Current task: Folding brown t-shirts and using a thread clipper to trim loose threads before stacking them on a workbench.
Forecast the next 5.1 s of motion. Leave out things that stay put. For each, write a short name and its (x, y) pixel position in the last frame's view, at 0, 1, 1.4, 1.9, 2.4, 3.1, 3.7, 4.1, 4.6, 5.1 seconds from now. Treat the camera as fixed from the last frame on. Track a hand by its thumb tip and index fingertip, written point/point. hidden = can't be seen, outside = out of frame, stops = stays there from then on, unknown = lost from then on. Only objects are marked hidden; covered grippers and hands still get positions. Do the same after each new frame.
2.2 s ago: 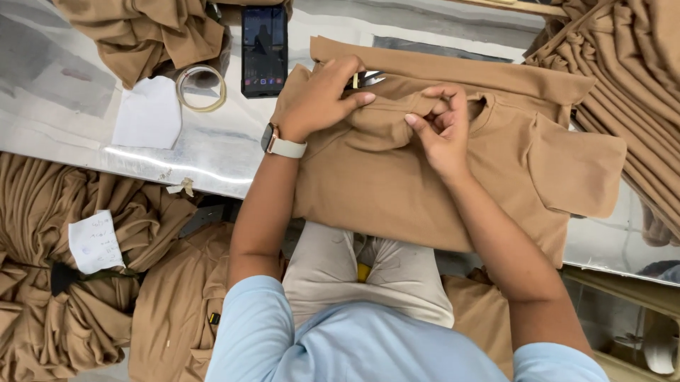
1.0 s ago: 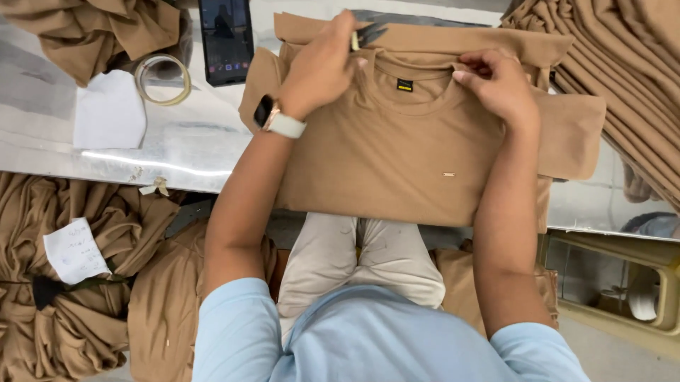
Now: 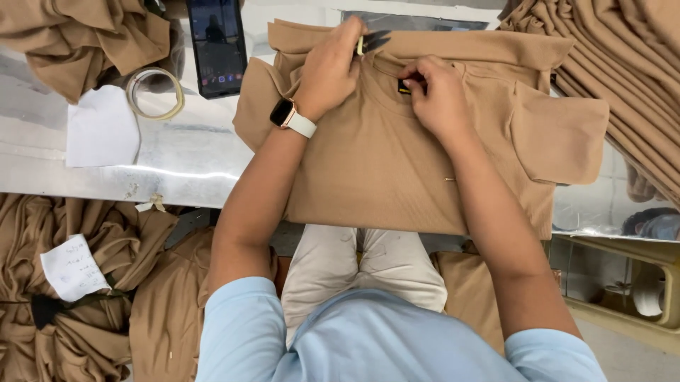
brown t-shirt: (398, 146) (411, 142) (415, 166) (407, 168) (410, 168) (422, 147) (438, 158) stops
black thread clipper: (368, 42) (344, 31) (315, 118) (306, 147) (308, 174) (444, 206) (429, 181) (438, 188) (436, 185) (440, 191)
left hand: (354, 59)/(362, 40) (350, 64)/(344, 45) (333, 125)/(329, 118) (329, 153)/(325, 143) (333, 172)/(332, 162) (444, 187)/(447, 186) (443, 196)/(426, 168) (439, 192)/(426, 179) (438, 190)/(428, 176) (441, 195)/(426, 180)
right hand: (413, 84)/(403, 79) (480, 88)/(477, 77) (494, 161)/(485, 174) (479, 173)/(478, 167) (458, 182)/(467, 166) (443, 185)/(449, 185) (443, 195)/(445, 198) stops

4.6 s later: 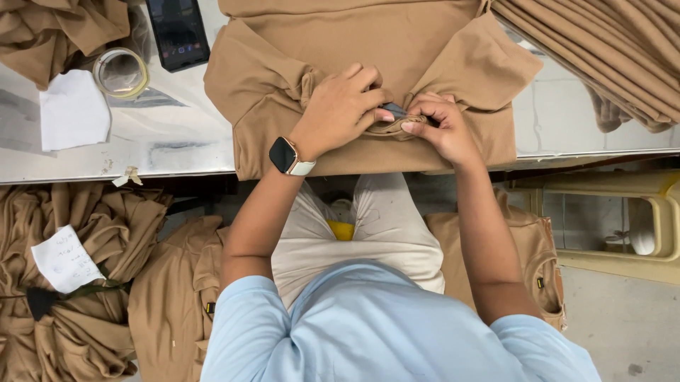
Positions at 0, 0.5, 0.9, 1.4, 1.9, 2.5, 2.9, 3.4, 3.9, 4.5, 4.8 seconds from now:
brown t-shirt: (391, 83) (391, 82) (391, 78) (383, 83) (371, 75) (394, 78) (377, 76) (382, 77) (379, 71) (379, 74) (382, 78)
black thread clipper: (392, 109) (396, 115) (393, 105) (381, 117) (417, 118) (389, 99) (397, 107) (399, 105) (411, 108) (370, 97) (366, 101)
left hand: (394, 113)/(384, 103) (397, 117)/(383, 108) (407, 124)/(391, 106) (374, 124)/(382, 113) (395, 110)/(409, 106) (371, 100)/(384, 92) (403, 117)/(394, 106) (401, 116)/(389, 104) (407, 116)/(397, 104) (379, 114)/(374, 103) (385, 120)/(374, 106)
right hand: (401, 125)/(406, 126) (401, 125)/(407, 126) (401, 126)/(409, 123) (404, 119)/(406, 111) (405, 119)/(412, 116) (398, 122)/(411, 123) (409, 107)/(409, 107) (422, 93)/(418, 105) (420, 92)/(418, 103) (401, 116)/(413, 102) (413, 112)/(407, 107)

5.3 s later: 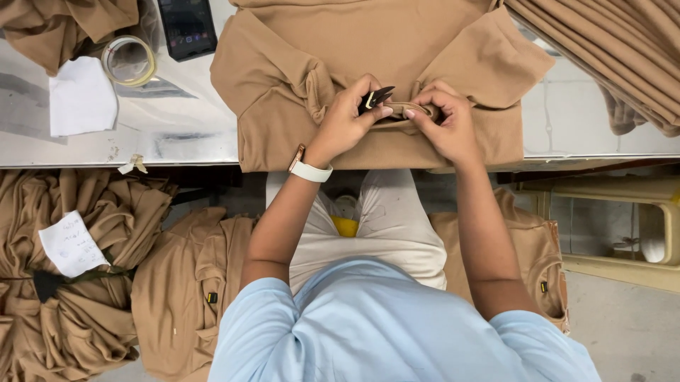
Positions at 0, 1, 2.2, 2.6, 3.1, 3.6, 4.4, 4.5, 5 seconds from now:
brown t-shirt: (387, 72) (397, 69) (394, 74) (398, 72) (385, 77) (387, 80) (371, 82) (372, 77) (379, 95)
black thread clipper: (375, 99) (401, 92) (397, 103) (394, 94) (387, 127) (377, 104) (390, 167) (370, 151) (338, 67)
left hand: (391, 110)/(383, 103) (383, 104)/(394, 92) (398, 109)/(383, 99) (406, 112)/(392, 95) (383, 99)/(378, 112) (391, 112)/(373, 101) (405, 136)/(398, 139) (396, 127)/(389, 127) (365, 52)/(359, 58)
right hand: (406, 112)/(410, 107) (403, 114)/(418, 120) (404, 118)/(410, 120) (404, 118)/(408, 112) (417, 114)/(434, 92) (433, 107)/(447, 86) (433, 95)/(438, 85) (439, 88)/(445, 84) (430, 113)/(408, 97)

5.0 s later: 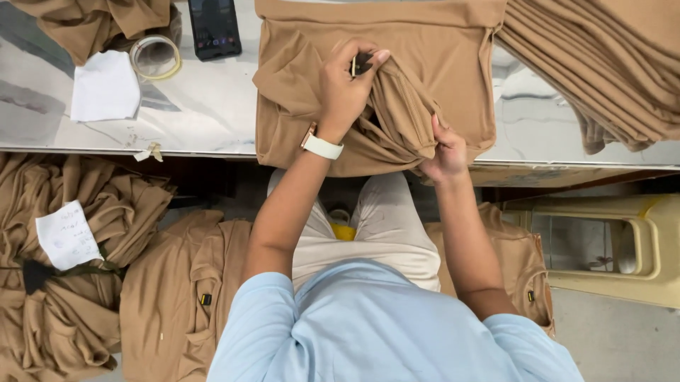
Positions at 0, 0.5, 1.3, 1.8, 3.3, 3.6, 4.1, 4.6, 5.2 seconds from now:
brown t-shirt: (391, 95) (383, 100) (373, 89) (380, 88) (378, 95) stops
black thread clipper: (360, 65) (331, 73) (405, 151) (384, 151) (313, 79) (304, 82) (302, 82) (345, 127) (334, 127)
left hand: (386, 52)/(379, 58) (355, 64)/(358, 51) (388, 142)/(395, 131) (372, 138)/(371, 134) (330, 83)/(335, 96) (321, 86)/(329, 93) (319, 86)/(325, 93) (341, 139)/(336, 123) (340, 141)/(327, 123)
right hand: (433, 116)/(414, 102) (493, 110)/(414, 95) (376, 110)/(363, 99) (371, 116)/(360, 109) (366, 140)/(366, 143) (393, 127)/(390, 131) (363, 141)/(362, 138) (354, 142)/(359, 139) (360, 132)/(362, 135)

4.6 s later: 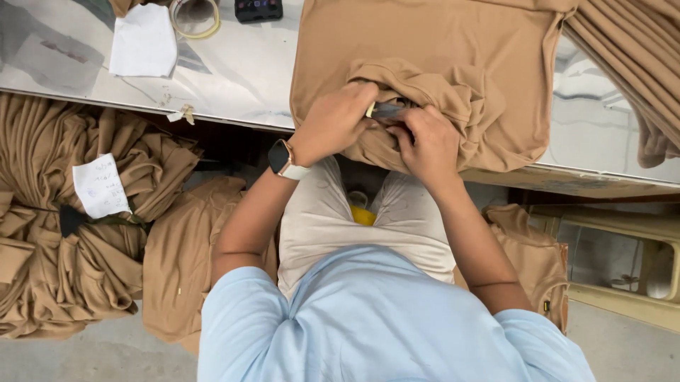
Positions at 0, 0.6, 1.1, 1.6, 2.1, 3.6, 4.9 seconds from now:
black thread clipper: (384, 109) (372, 108) (377, 120) (367, 113) (372, 121) (369, 128) (368, 121)
left hand: (377, 122)/(375, 104) (376, 124)/(365, 104) (376, 127)/(366, 115) (366, 132)/(360, 110) (367, 130)/(364, 115) (360, 131)/(364, 121) (372, 132)/(364, 114)
right hand: (390, 127)/(396, 124) (397, 117)/(399, 120) (399, 118)/(403, 121) (391, 132)/(395, 121) (393, 126)/(393, 125) (411, 111)/(407, 117) (400, 122)/(403, 125)

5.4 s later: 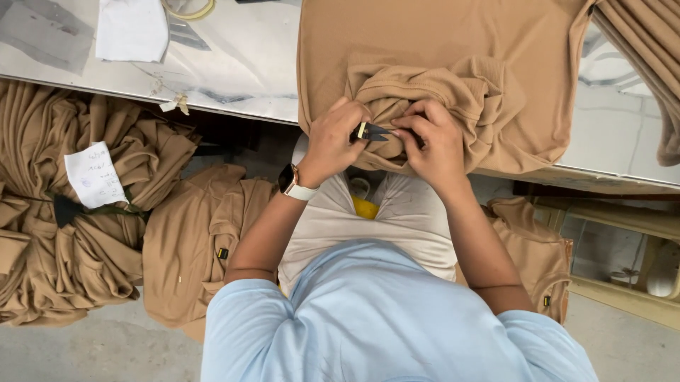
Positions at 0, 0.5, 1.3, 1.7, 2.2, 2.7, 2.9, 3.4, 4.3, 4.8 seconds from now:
black thread clipper: (372, 132) (324, 101) (332, 98) (340, 99) (330, 110) (335, 110) (340, 108) (357, 117) (337, 117) (331, 115)
left hand: (370, 130)/(368, 126) (342, 101)/(333, 102) (352, 103)/(337, 105) (367, 117)/(341, 110) (362, 116)/(340, 114) (362, 115)/(341, 114) (366, 117)/(347, 115) (366, 125)/(348, 109) (366, 125)/(344, 123) (363, 122)/(341, 122)
right hand: (394, 128)/(395, 125) (486, 106)/(451, 116) (449, 107)/(448, 101) (466, 118)/(466, 116) (384, 125)/(382, 122) (396, 124)/(396, 128) (403, 129)/(403, 130) (416, 117)/(415, 119) (391, 129)/(387, 125) (384, 123)/(385, 127)

